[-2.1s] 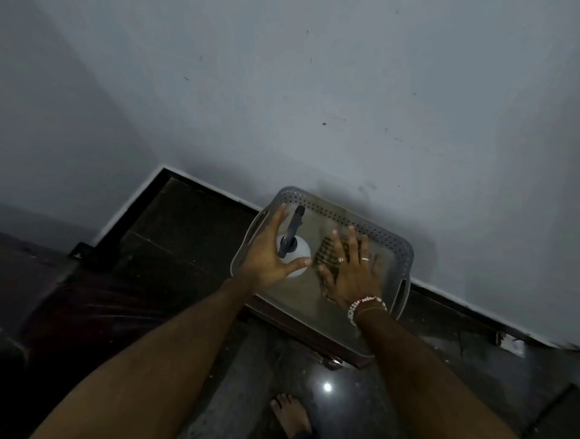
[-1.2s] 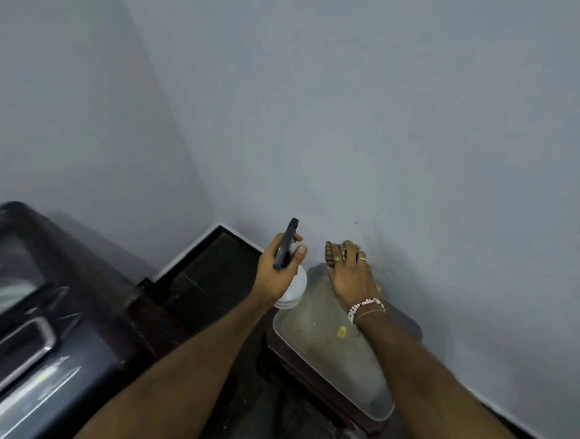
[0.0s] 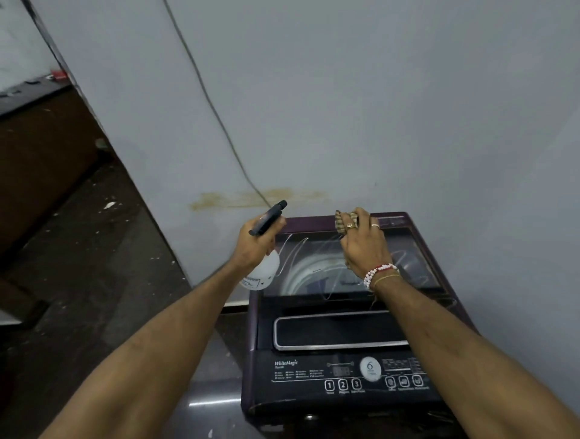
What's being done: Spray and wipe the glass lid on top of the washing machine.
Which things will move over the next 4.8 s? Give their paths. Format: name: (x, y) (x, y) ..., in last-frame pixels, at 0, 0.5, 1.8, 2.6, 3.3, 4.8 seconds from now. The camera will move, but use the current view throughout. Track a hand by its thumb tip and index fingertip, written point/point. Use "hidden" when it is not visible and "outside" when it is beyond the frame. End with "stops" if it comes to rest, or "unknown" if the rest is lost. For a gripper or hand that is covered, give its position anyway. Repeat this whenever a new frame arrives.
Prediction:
white spray bottle with dark nozzle: (261, 270) (215, 297) (202, 306) (219, 275) (233, 268) (225, 285)
tan checked cloth: (346, 222) (301, 237) (288, 268) (278, 229) (362, 221) (302, 251)
left hand: (279, 221)/(275, 234) (234, 248)/(237, 252) (230, 256)/(228, 280) (238, 229)/(244, 247) (251, 225)/(253, 237) (245, 241)/(248, 256)
right hand: (345, 238)/(345, 218) (303, 247)/(302, 234) (276, 281)/(273, 261) (261, 233)/(265, 218) (349, 222)/(351, 209) (293, 256)/(295, 239)

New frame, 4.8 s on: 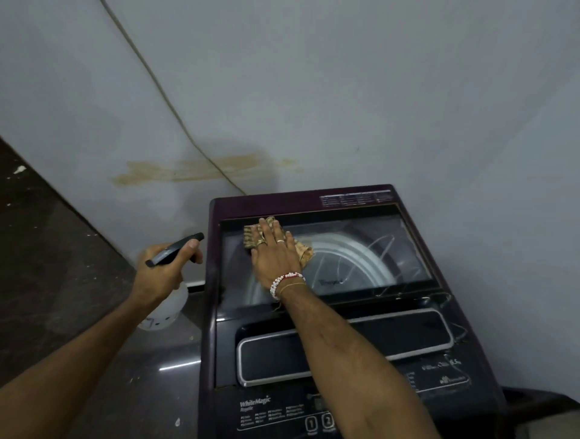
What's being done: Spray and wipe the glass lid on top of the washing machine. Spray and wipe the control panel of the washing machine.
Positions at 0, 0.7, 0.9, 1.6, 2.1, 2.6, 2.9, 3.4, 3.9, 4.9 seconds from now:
white spray bottle with dark nozzle: (166, 306) (182, 317) (176, 328) (143, 364) (186, 386) outside outside outside outside outside
tan checked cloth: (272, 241) (401, 239) (363, 254) (251, 293) (393, 278) (430, 266) (446, 292) (476, 364) (478, 379) (255, 438)
left hand: (191, 241)/(197, 260) (205, 244)/(209, 263) (201, 258)/(207, 276) (180, 285)/(188, 305) (219, 297)/(224, 315) (208, 338)/(217, 359) (265, 400)/(270, 405) outside outside outside
right hand: (261, 249)/(262, 225) (382, 238)/(388, 219) (342, 254)/(348, 232) (234, 307)/(234, 276) (380, 287)/(377, 259) (426, 287)/(422, 256) (454, 299)/(438, 283) (476, 371)/(467, 343) (461, 384)/(457, 350) outside/(219, 417)

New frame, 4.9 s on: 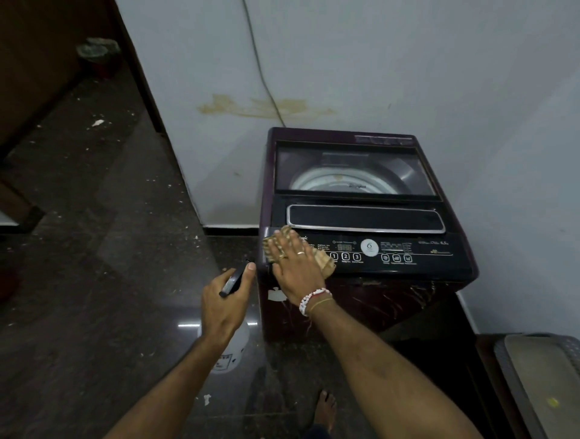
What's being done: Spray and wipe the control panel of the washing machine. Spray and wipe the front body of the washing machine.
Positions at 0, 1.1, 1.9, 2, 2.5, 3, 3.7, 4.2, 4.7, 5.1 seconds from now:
white spray bottle with dark nozzle: (228, 345) (257, 306) (324, 310) (308, 318) (294, 331) (353, 343) (361, 376) (347, 392) (334, 414) (303, 416)
tan checked cloth: (295, 252) (296, 228) (402, 240) (346, 244) (344, 255) (460, 257) (454, 265) (456, 278) (456, 306) (427, 310)
left hand: (251, 263)/(250, 289) (271, 225)/(279, 244) (328, 238)/(328, 263) (310, 244)/(314, 269) (305, 260)/(309, 278) (364, 289)/(364, 301) (379, 329)/(378, 342) (371, 357)/(366, 357) (349, 377)/(350, 374) (308, 371)/(314, 377)
right hand: (276, 261)/(273, 237) (286, 227)/(283, 211) (361, 232)/(363, 210) (314, 241)/(314, 219) (319, 260)/(314, 236) (440, 252)/(443, 232) (438, 266)/(437, 247) (444, 277)/(452, 259) (453, 314)/(464, 294) (422, 317)/(433, 299)

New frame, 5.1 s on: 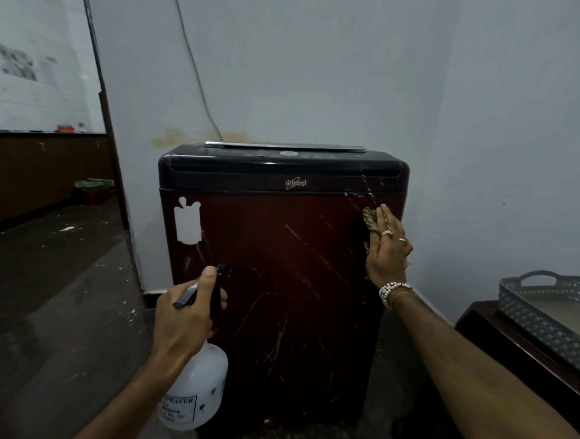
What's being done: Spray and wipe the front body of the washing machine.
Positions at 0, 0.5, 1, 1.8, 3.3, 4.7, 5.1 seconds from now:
white spray bottle with dark nozzle: (197, 378) (153, 435) outside outside (126, 290) (285, 273) (285, 276)
tan checked cloth: (375, 224) (341, 252) (310, 313) (303, 360) (187, 211) (409, 173) (341, 207)
left hand: (207, 268)/(223, 303) (181, 323)/(189, 359) (188, 343)/(193, 376) (182, 384)/(167, 421) (135, 193)/(149, 221) (302, 194)/(309, 222) (302, 195)/(309, 224)
right hand: (373, 234)/(377, 209) (340, 260)/(345, 233) (308, 324)/(313, 296) (299, 372)/(303, 342) (150, 214)/(142, 184) (401, 179)/(418, 160) (306, 215)/(309, 184)

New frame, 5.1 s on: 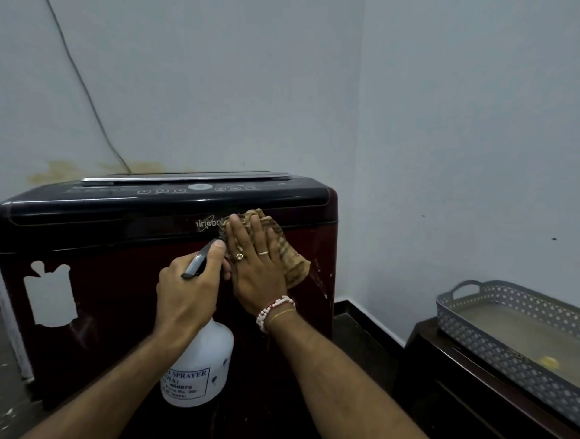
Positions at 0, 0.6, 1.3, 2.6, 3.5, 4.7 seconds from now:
white spray bottle with dark nozzle: (199, 356) (164, 401) outside outside outside outside
tan checked cloth: (270, 244) (275, 277) (95, 324) (301, 334) (109, 429) (221, 403)
left hand: (216, 240)/(230, 275) (179, 281)/(196, 312) (1, 342)/(24, 377) (147, 374)/(163, 401) outside outside
right hand: (230, 259)/(229, 222) (246, 276)/(261, 243) (40, 345)/(35, 303) (274, 337)/(293, 307) outside/(71, 418) (204, 416)/(201, 387)

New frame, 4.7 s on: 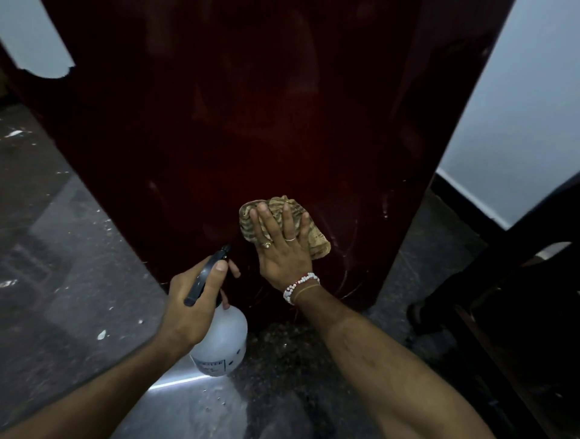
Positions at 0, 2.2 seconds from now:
white spray bottle with dark nozzle: (219, 335) (125, 375)
tan checked cloth: (284, 226) (186, 317)
left hand: (224, 259)/(239, 273) (132, 314)/(147, 324)
right hand: (265, 237)/(261, 205) (213, 309)/(197, 315)

